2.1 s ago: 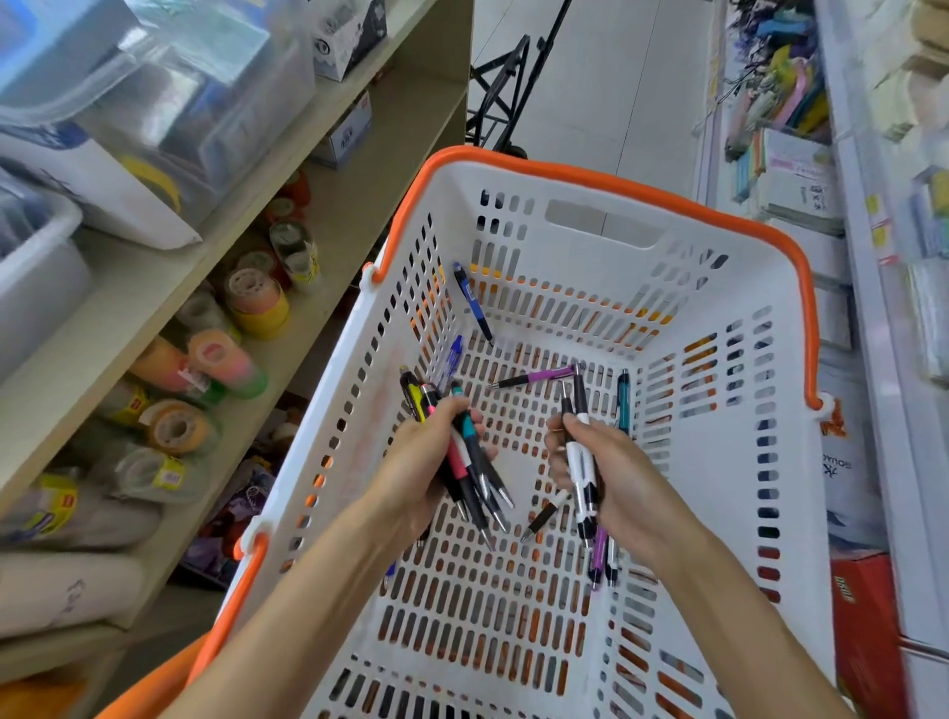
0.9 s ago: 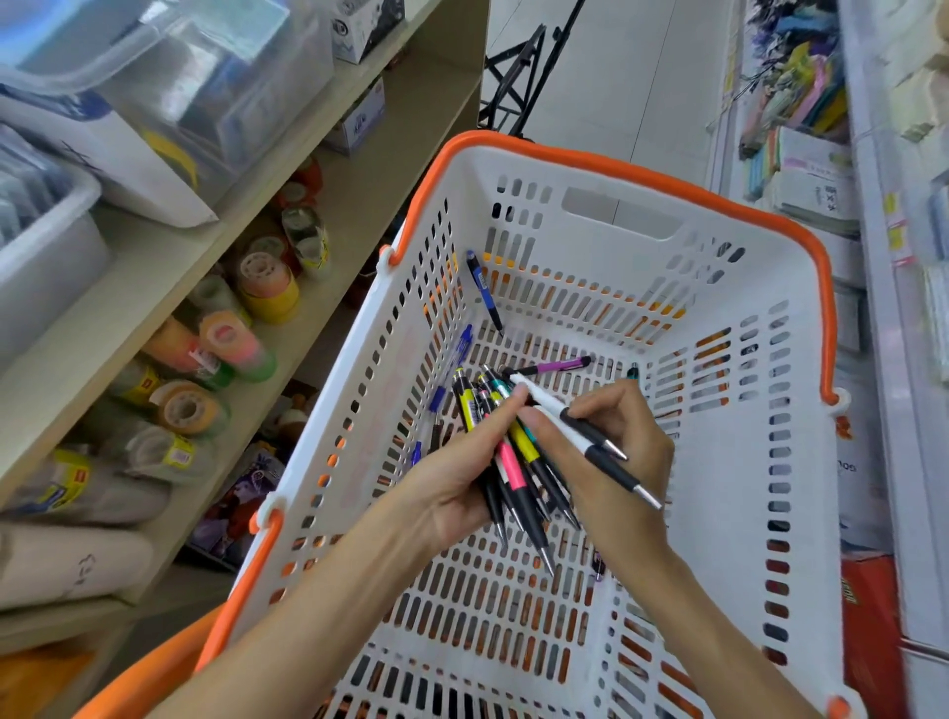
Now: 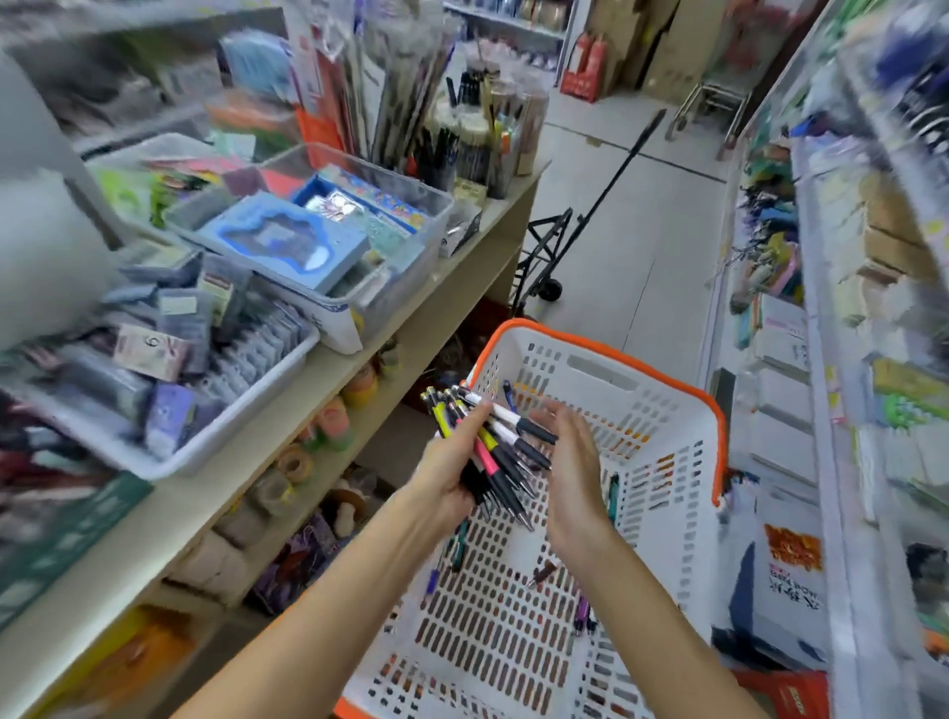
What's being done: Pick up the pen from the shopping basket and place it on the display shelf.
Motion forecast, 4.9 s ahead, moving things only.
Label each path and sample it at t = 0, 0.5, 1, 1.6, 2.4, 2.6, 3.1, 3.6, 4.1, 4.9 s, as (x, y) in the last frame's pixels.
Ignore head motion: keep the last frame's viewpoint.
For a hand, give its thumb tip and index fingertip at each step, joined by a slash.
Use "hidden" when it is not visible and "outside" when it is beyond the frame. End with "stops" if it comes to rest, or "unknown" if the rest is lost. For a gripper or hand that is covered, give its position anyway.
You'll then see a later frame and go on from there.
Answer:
bunch of multicolored pens: (489, 449) (35, 449) outside hidden hidden hidden hidden hidden hidden hidden
white pen with black grip: (504, 415) (87, 421) outside hidden hidden hidden hidden hidden hidden hidden
white pen with black grip: (509, 437) (66, 445) outside hidden hidden hidden hidden hidden hidden hidden
pink pen with black grip: (488, 461) (30, 465) outside hidden hidden hidden hidden hidden hidden hidden
left hand: (498, 404)/(510, 425) (74, 366)/(136, 404) outside unknown
right hand: (556, 406)/(531, 398) (140, 322)/(150, 346) outside unknown

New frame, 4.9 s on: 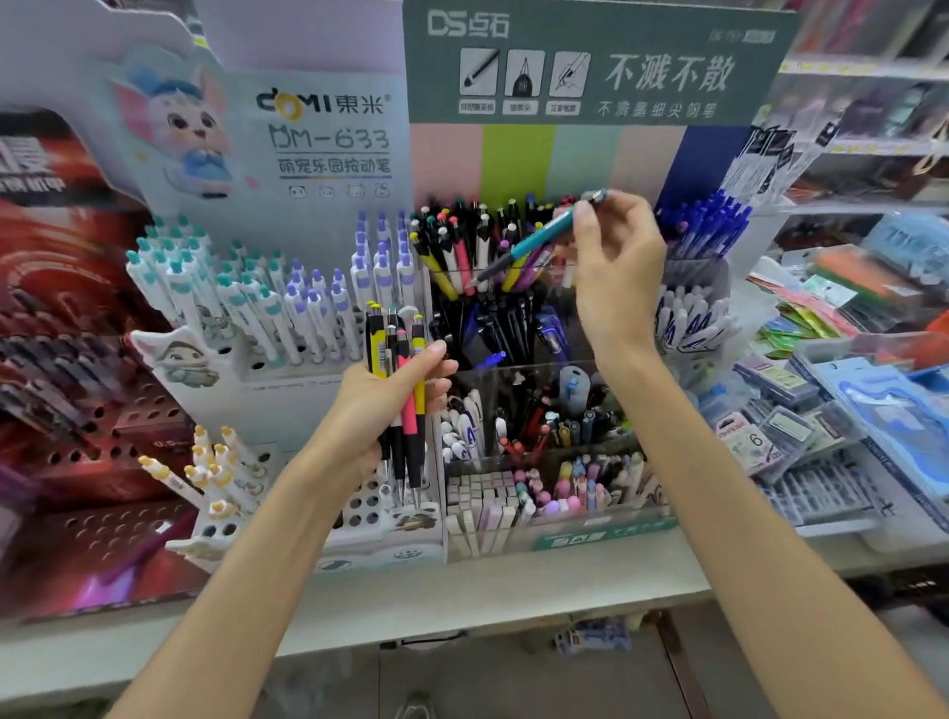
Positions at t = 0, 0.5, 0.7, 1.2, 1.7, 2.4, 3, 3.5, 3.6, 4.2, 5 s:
bunch of multicolored pens: (397, 397) (413, 392) (415, 386) (418, 384) (420, 377) (441, 374) (459, 371) (448, 374) (442, 375) (452, 373) (467, 371)
teal pen with black grip: (537, 240) (464, 235) (460, 245) (465, 251) stops
yellow pen with black grip: hidden hidden hidden (445, 375) (585, 205) (516, 264) stops
teal pen with black grip: hidden hidden hidden hidden (435, 327) (460, 320) (478, 325) (608, 194) (620, 165) (534, 215) (514, 223)
pink pen with black grip: (408, 412) (424, 406) (428, 397) (426, 400) (442, 391) (461, 385) (472, 392) (461, 392) (457, 389) (466, 382) (483, 374)
left hand: (445, 342)/(449, 359) (440, 342)/(448, 352) (442, 330)/(456, 350) (457, 327)/(464, 325) (460, 319)/(468, 316) (483, 313)/(489, 309) (511, 326)/(510, 329) (503, 325)/(509, 334) (492, 321)/(505, 332) (476, 321)/(488, 320) (486, 308)/(504, 311)
right hand: (582, 208)/(583, 204) (453, 193)/(466, 181) (448, 206)/(462, 194) (440, 278)/(458, 291) (661, 154)/(655, 156) (504, 221)/(512, 213) (483, 292)/(484, 302) (674, 147)/(672, 152) (671, 128)/(677, 128) (534, 186)/(554, 179) (515, 209)/(520, 194)

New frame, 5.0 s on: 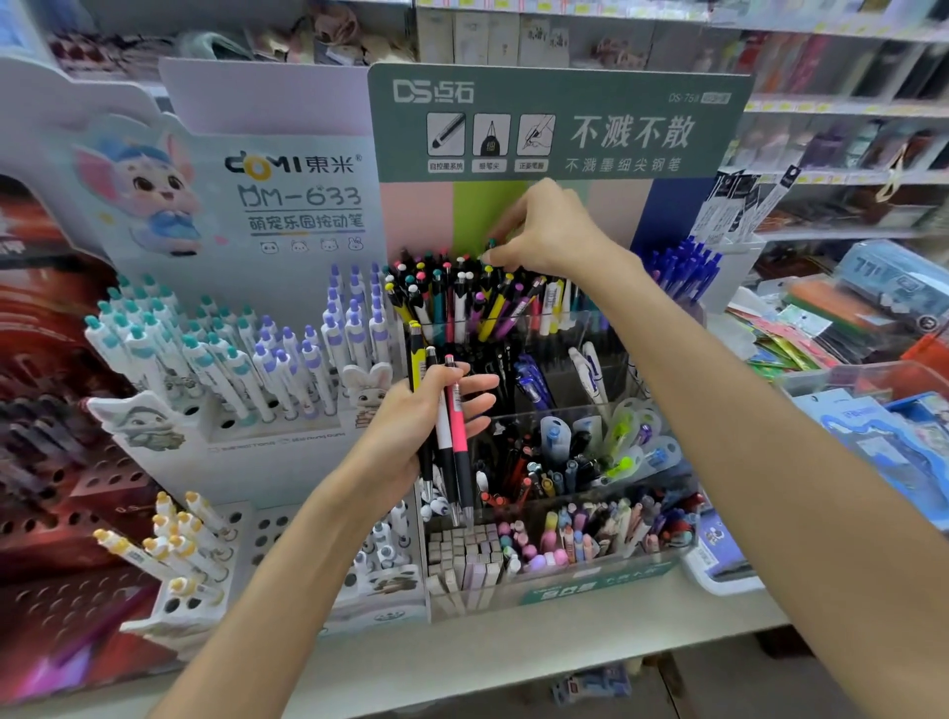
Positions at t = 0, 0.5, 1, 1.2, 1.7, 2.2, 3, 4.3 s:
bunch of multicolored pens: (442, 430) (459, 421) (451, 408) (437, 412) (415, 417) (428, 415) (452, 392) (482, 405)
pink pen with black grip: (458, 433) (479, 421) (488, 407) (502, 379) (539, 263) (507, 295) (510, 304) (510, 304)
white pen with black grip: (443, 430) (465, 424) (463, 406) (456, 417) (428, 422) (443, 425) (486, 391) (575, 293)
left hand: (461, 364)/(479, 367) (474, 358)/(494, 350) (448, 347)/(470, 330) (447, 357)/(469, 333) (423, 360)/(448, 342) (446, 362)/(471, 345) (473, 339)/(501, 324) (497, 365)/(524, 368)
right hand: (488, 261)/(493, 246) (508, 272)/(501, 257) (461, 391)/(472, 388) (495, 377)/(502, 386) (533, 269)/(532, 271) (503, 299)/(528, 268) (486, 407)/(487, 411) (558, 281)/(581, 258)

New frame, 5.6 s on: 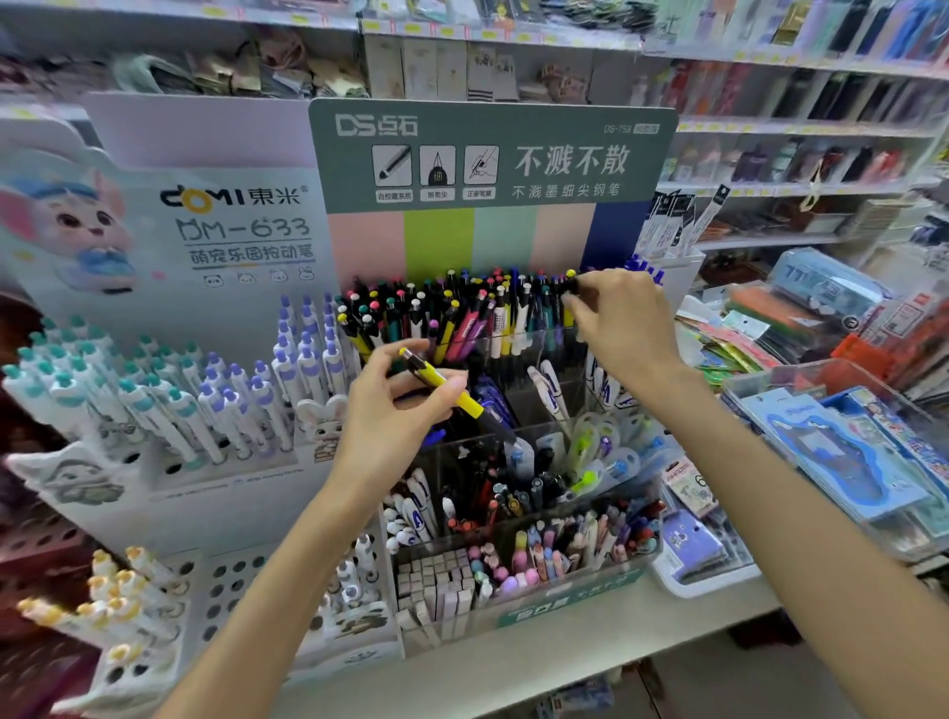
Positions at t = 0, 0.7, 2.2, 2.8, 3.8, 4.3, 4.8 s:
bunch of multicolored pens: (457, 394) (565, 278) hidden hidden hidden hidden hidden
yellow pen with black grip: (569, 305) (584, 314) (564, 326) hidden hidden hidden hidden
left hand: (457, 374)/(435, 341) (569, 247)/(560, 236) (801, 545)/(800, 520) outside outside outside outside
right hand: (567, 284)/(572, 281) (602, 297)/(601, 290) (827, 625)/(815, 611) outside outside outside outside

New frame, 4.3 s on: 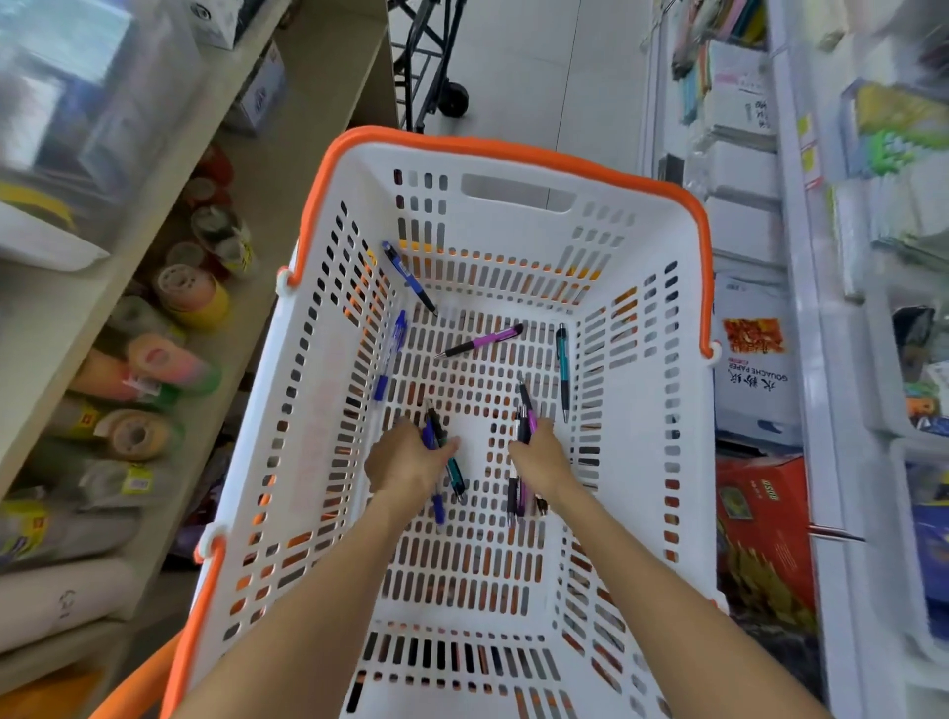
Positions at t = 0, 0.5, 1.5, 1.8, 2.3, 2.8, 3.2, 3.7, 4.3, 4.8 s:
bunch of blue and teal pens: (440, 463) (424, 455) (400, 484) (376, 516) (371, 458) (391, 418) (403, 476) (405, 490) (378, 457) (371, 491)
bunch of purple and white pens: (525, 452) (501, 453) (539, 437) (531, 422) (574, 439) (509, 472) (521, 470) (511, 461) (513, 473) (506, 535)
left hand: (455, 433)/(425, 447) (439, 434)/(445, 445) (428, 469)/(445, 464) (433, 492)/(453, 506) (375, 424)/(406, 406) (387, 378)/(414, 377) (435, 434)/(452, 442) (437, 451)/(454, 472) (444, 401)/(418, 445) (458, 467)/(444, 501)
right hand: (514, 447)/(520, 426) (493, 435)/(482, 436) (479, 408)/(484, 413) (468, 452)/(492, 435) (512, 426)/(506, 441) (459, 435)/(450, 461) (469, 421)/(463, 447) (458, 428)/(455, 442) (456, 451)/(440, 447) (451, 595)/(511, 581)

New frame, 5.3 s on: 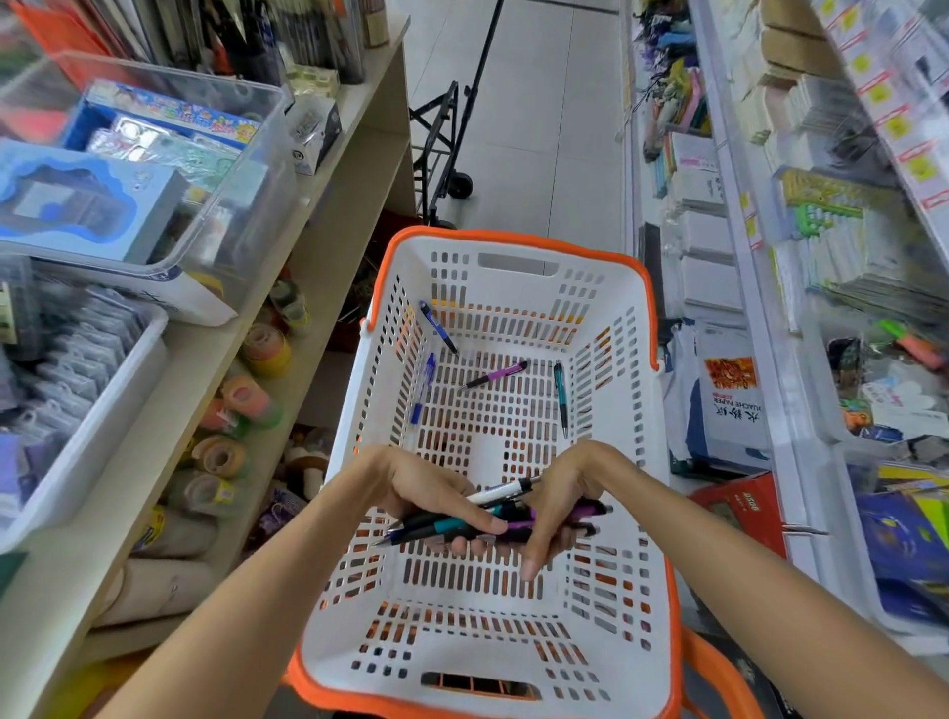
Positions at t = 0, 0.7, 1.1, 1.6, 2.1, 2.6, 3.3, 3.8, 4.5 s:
bunch of blue and teal pens: (452, 516) (443, 493) (449, 499) (457, 489) (421, 504) (255, 600) outside hidden hidden
bunch of purple and white pens: (508, 482) (491, 472) (468, 493) (475, 478) (433, 502) (281, 594) outside outside hidden
left hand: (505, 526)/(497, 545) (480, 465)/(500, 500) (485, 459)/(498, 494) (491, 481)/(496, 487) (467, 484)/(478, 492) (296, 565)/(329, 552) outside unknown

